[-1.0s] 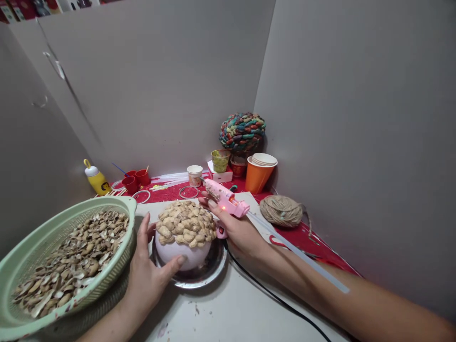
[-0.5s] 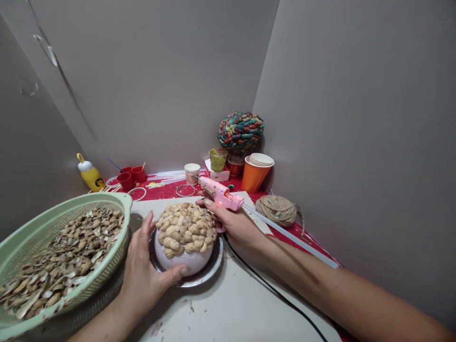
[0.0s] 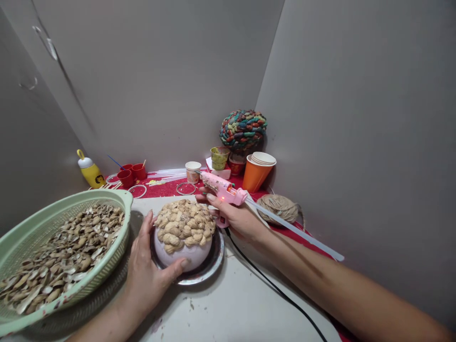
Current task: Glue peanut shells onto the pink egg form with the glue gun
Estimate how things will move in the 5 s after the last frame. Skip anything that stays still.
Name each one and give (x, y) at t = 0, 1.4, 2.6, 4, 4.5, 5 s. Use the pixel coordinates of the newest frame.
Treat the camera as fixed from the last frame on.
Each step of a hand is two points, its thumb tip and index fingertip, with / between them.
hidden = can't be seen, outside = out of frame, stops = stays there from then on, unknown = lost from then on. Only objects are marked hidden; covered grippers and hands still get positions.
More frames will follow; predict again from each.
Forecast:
pink hot glue gun: (223, 191) (222, 194) (221, 192) (265, 168) (264, 178) (262, 189)
left hand: (180, 254)/(148, 214) (177, 256)/(143, 215) (167, 248)/(148, 215) (68, 196)/(64, 179) (119, 224)/(119, 226) (117, 222)/(119, 221)
right hand: (206, 195)/(200, 191) (205, 199)/(201, 198) (205, 197)/(200, 189) (236, 167)/(228, 175) unknown

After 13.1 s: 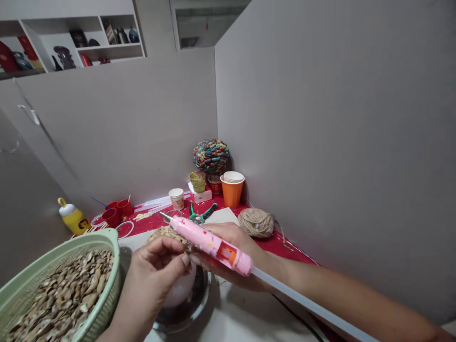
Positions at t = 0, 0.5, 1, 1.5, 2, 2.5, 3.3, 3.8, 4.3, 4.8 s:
pink hot glue gun: (209, 244) (203, 284) (226, 230) (213, 234) (205, 246) (204, 261) (224, 246) (217, 254) (253, 234) (209, 289)
single peanut shell: (187, 250) (183, 258) (178, 269) (177, 255) (185, 254) (182, 257) (179, 263) (185, 271) hidden hidden
left hand: (195, 258)/(185, 257) (199, 282)/(187, 280) (182, 265)/(169, 267) (181, 254)/(168, 250) (187, 259)/(177, 253) (187, 267)/(169, 260) (177, 260)/(171, 254) (176, 262)/(180, 263) unknown
right hand: (192, 265)/(202, 261) (203, 299)/(214, 289) (201, 258)/(206, 266) (193, 262)/(195, 261) (193, 262)/(203, 263) (198, 281)/(209, 277) (202, 282)/(202, 283) (197, 274)/(198, 278) (221, 244)/(223, 243) (206, 302)/(218, 291)

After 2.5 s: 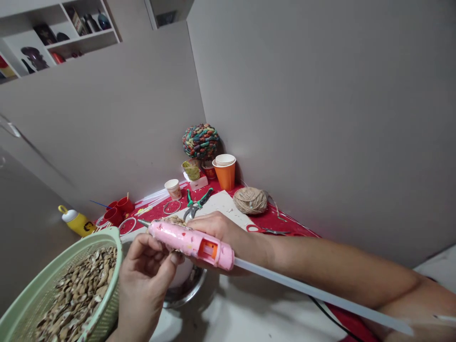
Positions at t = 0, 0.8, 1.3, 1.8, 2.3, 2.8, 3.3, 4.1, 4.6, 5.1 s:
pink hot glue gun: (192, 244) (206, 228) (202, 237) (228, 214) (196, 268) (191, 255) (207, 237) (200, 270) (195, 274) (196, 272)
single peanut shell: (171, 244) (167, 249) (173, 256) hidden hidden hidden (102, 277) (133, 257) (136, 259) (137, 257)
left hand: (177, 252)/(160, 249) (164, 247)/(160, 243) (163, 249)/(169, 249) unknown
right hand: (187, 263)/(197, 257) (187, 263)/(188, 264) (184, 257)/(186, 260) (198, 227)/(203, 226) (194, 279)/(205, 268) (190, 275)/(197, 264) (184, 262)/(191, 249) (191, 279)/(199, 265) (192, 277)/(196, 270) (190, 274)/(201, 269)

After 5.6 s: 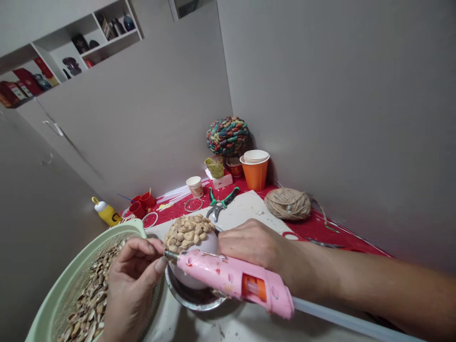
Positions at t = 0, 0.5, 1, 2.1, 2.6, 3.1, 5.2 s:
pink hot glue gun: (232, 277) (230, 276) (229, 276) (229, 280) (227, 278) (226, 275) (237, 215)
left hand: (163, 258)/(150, 255) (163, 258)/(150, 254) (160, 258)/(147, 251) (160, 255)/(150, 246) (163, 253)/(152, 245) (161, 248)/(151, 240) (163, 258)/(154, 248)
right hand: (224, 278)/(239, 273) (225, 273)/(241, 271) (228, 273)/(245, 271) (227, 274)/(241, 275) (226, 273)/(245, 273) (225, 269)/(243, 271) (233, 215)/(234, 208)

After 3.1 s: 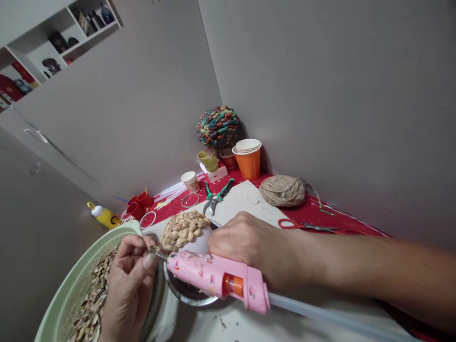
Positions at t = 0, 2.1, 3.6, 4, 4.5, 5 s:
pink egg form partly covered with peanut shells: (187, 244) (187, 244) (190, 249) (189, 252) (186, 255) (185, 256)
pink hot glue gun: (215, 276) (232, 208) stops
single peanut shell: (154, 251) (152, 250) (178, 248) (168, 248) (174, 250) (174, 251)
left hand: (151, 253)/(142, 245) (156, 262)/(146, 252) (176, 255)/(180, 248) (164, 250)/(165, 246) (173, 243)/(171, 220) (173, 243)/(171, 221)
right hand: (216, 268)/(234, 268) (228, 209)/(228, 202) (176, 224)/(170, 224) (182, 241)/(167, 226) (182, 241)/(165, 228) (182, 244)/(163, 230)

